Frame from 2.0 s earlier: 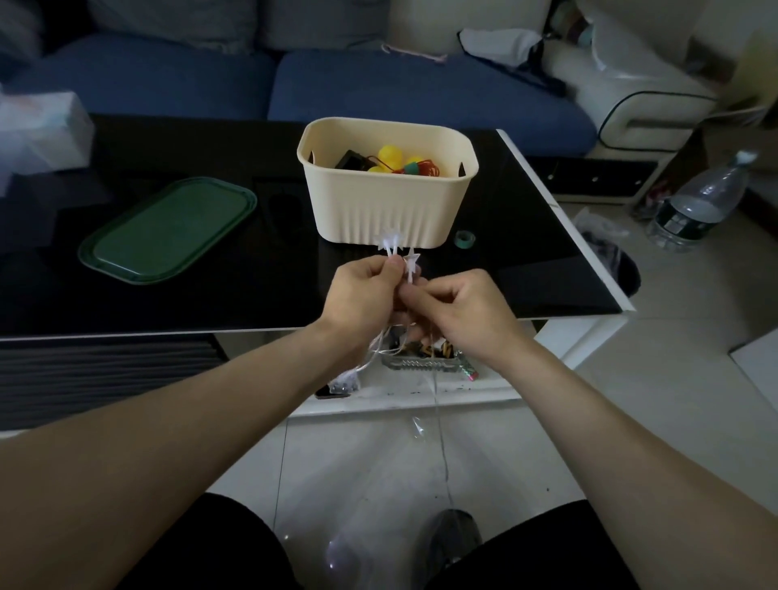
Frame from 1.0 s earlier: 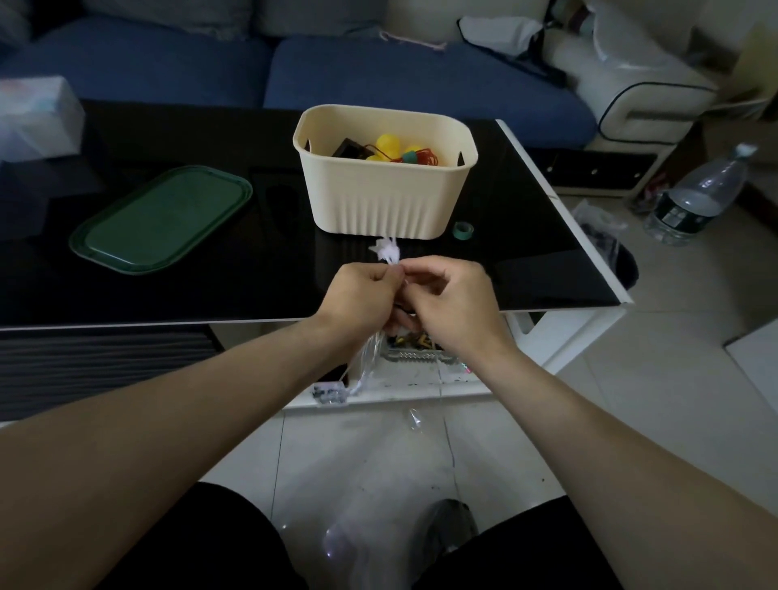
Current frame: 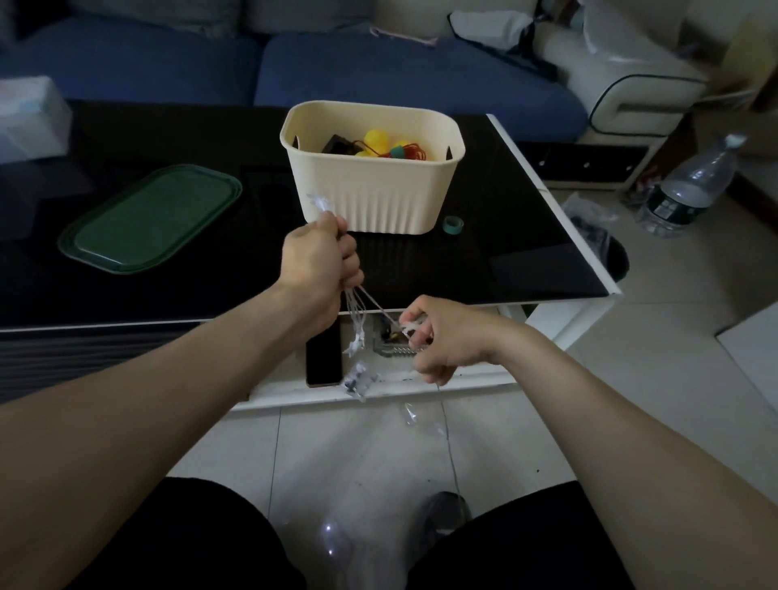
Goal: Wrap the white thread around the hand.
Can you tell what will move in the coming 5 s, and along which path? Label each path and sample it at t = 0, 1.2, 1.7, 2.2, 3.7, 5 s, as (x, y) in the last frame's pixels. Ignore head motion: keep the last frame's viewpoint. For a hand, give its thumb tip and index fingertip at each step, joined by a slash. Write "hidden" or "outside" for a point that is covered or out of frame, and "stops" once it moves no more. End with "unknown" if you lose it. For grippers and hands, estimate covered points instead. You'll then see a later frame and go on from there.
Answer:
white star string lights: (348, 287) (374, 299) (367, 321) (374, 318) (375, 279) (371, 293)
left hand: (332, 219)/(344, 230) (366, 244)/(387, 263) (383, 287)/(394, 310) (389, 275)/(398, 300) (360, 223)/(372, 229) (371, 249)/(383, 259)
right hand: (420, 368)/(402, 332) (400, 294)/(413, 302) (393, 265)/(405, 322) (434, 295)/(431, 321) (427, 288)/(424, 292) (413, 321)/(410, 306)

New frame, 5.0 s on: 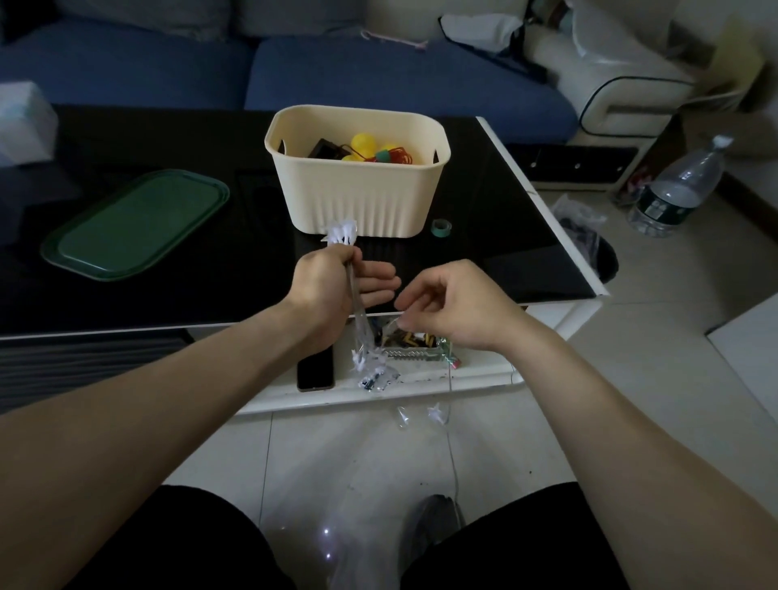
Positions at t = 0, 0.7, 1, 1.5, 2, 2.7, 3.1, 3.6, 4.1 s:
white star string lights: (355, 298) (355, 311) (353, 293) (346, 287) (355, 296) (370, 307) (372, 306) (363, 307) (331, 279)
left hand: (356, 254)/(367, 264) (365, 260)/(371, 283) (348, 231)/(352, 255) (344, 223)/(344, 250) (358, 243)/(369, 267) (382, 270)/(400, 292) (386, 268)/(392, 288) (372, 265)/(381, 296) (321, 229)/(341, 240)
right hand: (397, 326)/(394, 310) (401, 269)/(411, 298) (401, 300)/(391, 341) (379, 325)/(370, 322) (419, 262)/(404, 255) (401, 261)/(396, 285) (397, 265)/(393, 263) (392, 273)/(376, 253) (371, 307)/(388, 310)

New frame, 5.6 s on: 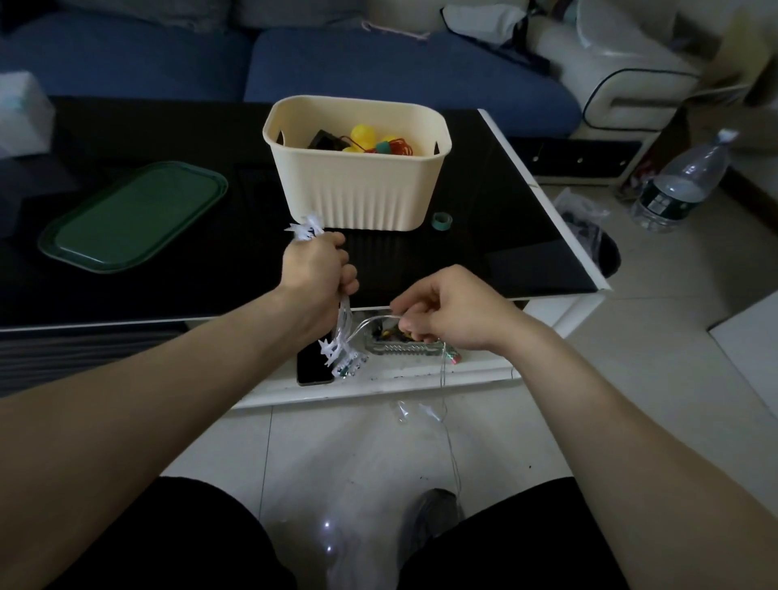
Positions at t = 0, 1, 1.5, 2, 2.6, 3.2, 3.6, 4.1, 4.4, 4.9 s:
white star string lights: (339, 294) (348, 303) (345, 291) (363, 302) (353, 293) (338, 272) (330, 276) (334, 278) (340, 284) (355, 299)
left hand: (334, 250)/(345, 243) (359, 265)/(371, 273) (348, 247)/(362, 256) (379, 264)/(389, 286) (357, 255)/(373, 275) (316, 220)/(338, 228) (312, 218)/(322, 224) (317, 223)/(328, 227) (330, 224)/(349, 236) (355, 246)/(372, 255)
right hand: (406, 321)/(391, 311) (410, 274)/(409, 291) (392, 288)/(375, 291) (392, 270)/(392, 270) (363, 281)/(366, 249) (397, 285)/(397, 289) (407, 300)/(419, 309) (468, 279)/(471, 281) (470, 254)/(469, 255) (403, 297)/(408, 308)

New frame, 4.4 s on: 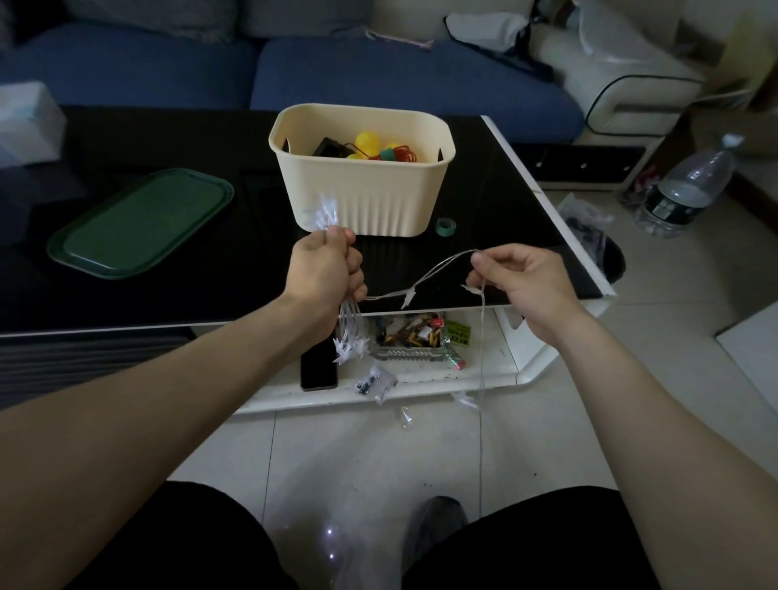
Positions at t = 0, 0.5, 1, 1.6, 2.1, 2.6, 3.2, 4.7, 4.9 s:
white star string lights: (344, 290) (359, 304) (355, 336) (357, 293) (350, 293) (364, 292) (373, 308) (333, 272) (326, 269)
left hand: (334, 230)/(354, 242) (360, 252)/(376, 261) (373, 311)/(390, 331) (364, 242)/(377, 263) (363, 243)/(376, 262) (377, 244)/(388, 265) (391, 262)/(401, 289) (314, 223)/(332, 227) (307, 220)/(319, 223)
right hand: (474, 260)/(473, 261) (407, 303)/(412, 314) (383, 347)/(388, 332) (416, 336)/(439, 357) (454, 275)/(448, 275) (397, 278)/(384, 322) (402, 259)/(403, 261) (415, 268)/(420, 262) (397, 288)/(408, 291)

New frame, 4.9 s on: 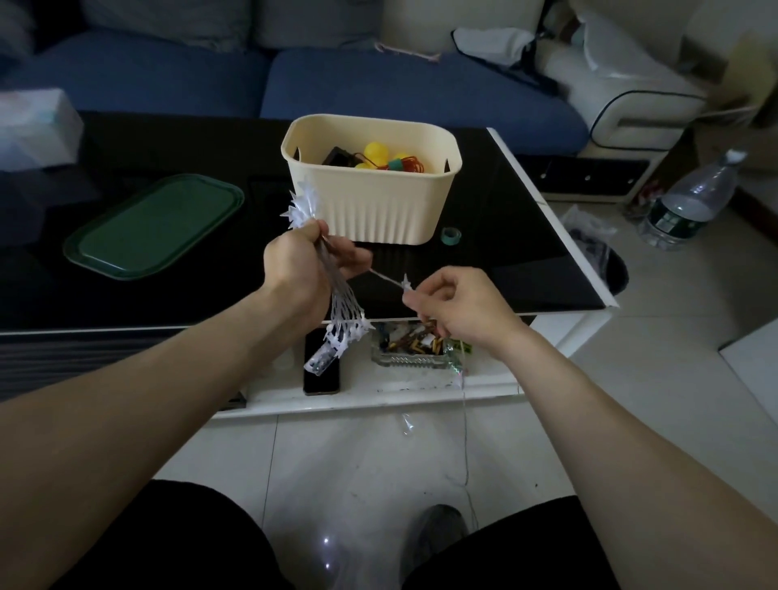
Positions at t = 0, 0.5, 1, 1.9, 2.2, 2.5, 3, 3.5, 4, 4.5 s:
white star string lights: (334, 275) (332, 286) (345, 291) (358, 323) (350, 301) (349, 301) (372, 315) (374, 313) (351, 312) (342, 284)
left hand: (318, 226)/(330, 230) (320, 239)/(327, 239) (343, 241)/(348, 247) (379, 286)/(387, 295) (364, 257)/(367, 264) (361, 254)/(368, 264) (389, 280)/(397, 302) (393, 271)/(391, 305) (364, 273)/(373, 306) (337, 243)/(355, 249)
right hand: (404, 295)/(414, 297) (444, 326)/(467, 353) (406, 317)/(420, 326) (394, 351)/(405, 321) (386, 341)/(397, 345) (408, 312)/(423, 336) (401, 282)/(393, 293) (396, 270)/(399, 282) (369, 301)/(364, 265) (392, 299)/(392, 299)

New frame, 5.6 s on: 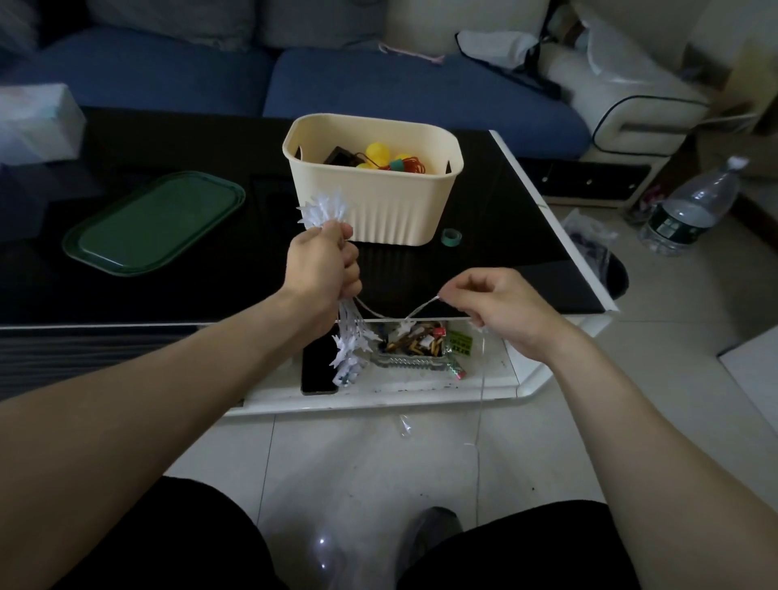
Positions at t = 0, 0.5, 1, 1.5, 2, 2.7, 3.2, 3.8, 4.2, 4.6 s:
white star string lights: (343, 290) (362, 301) (359, 331) (345, 314) (348, 297) (359, 301) (369, 313) (356, 311) (362, 301) (354, 279)
left hand: (336, 237)/(347, 239) (362, 254)/(375, 252) (377, 295)/(394, 312) (359, 267)/(371, 280) (356, 253)/(368, 261) (369, 256)/(377, 262) (383, 277)/(398, 298) (378, 274)/(375, 298) (379, 258)/(383, 280) (342, 217)/(354, 230)
right hand: (442, 293)/(436, 295) (406, 315)/(397, 311) (381, 345)/(412, 318) (383, 335)/(403, 299) (424, 287)/(415, 300) (402, 283)/(392, 292) (392, 276)/(392, 281) (386, 316)/(365, 281) (394, 302)/(384, 291) (390, 367)/(390, 368)

